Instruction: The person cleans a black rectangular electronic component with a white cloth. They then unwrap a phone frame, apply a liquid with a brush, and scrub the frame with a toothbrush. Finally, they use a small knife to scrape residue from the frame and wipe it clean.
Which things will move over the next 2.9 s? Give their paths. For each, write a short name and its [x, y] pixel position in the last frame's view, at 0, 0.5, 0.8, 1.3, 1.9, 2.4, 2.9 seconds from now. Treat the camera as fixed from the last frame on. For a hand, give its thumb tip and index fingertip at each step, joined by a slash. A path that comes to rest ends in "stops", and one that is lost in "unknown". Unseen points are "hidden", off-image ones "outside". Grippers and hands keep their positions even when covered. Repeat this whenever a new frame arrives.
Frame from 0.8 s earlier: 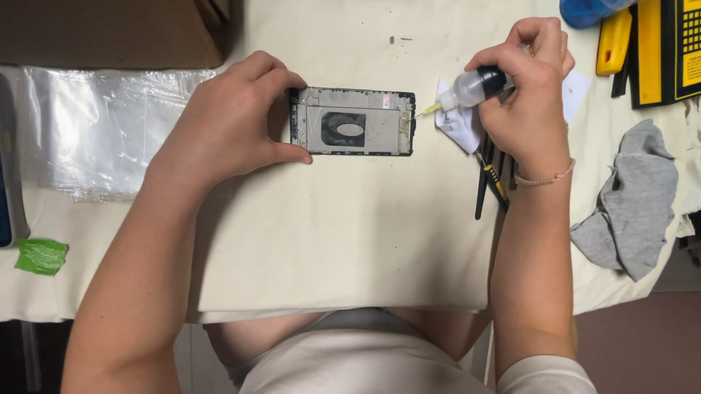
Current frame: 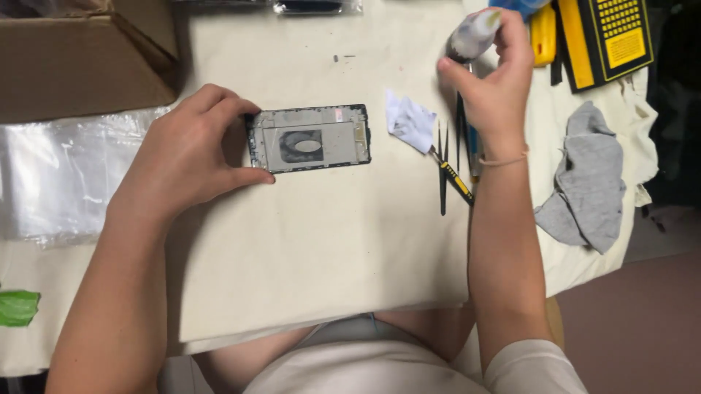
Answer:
clear squeeze bottle with needle tip: [473, 36] [450, 44] stops
small crumpled white cloth: [411, 120] [411, 120] [411, 120] [412, 121] [581, 68] [555, 94] [555, 94]
blue double-ended paintbrush: [472, 148] [472, 148] [472, 148] [472, 148] [472, 148] [496, 124] [468, 153]
black and silver phone frame: [310, 138] [318, 149] [335, 150] stops
left hand: [269, 185]/[253, 116] [280, 192]/[262, 123] [299, 197]/[279, 123] stops
right hand: [444, 59]/[474, 23] [527, 159]/[530, 154] [505, 173]/[523, 160] [412, 161]/[434, 135] [596, 72]/[593, 69] [484, 144]/[480, 152] [430, 137]/[400, 130]

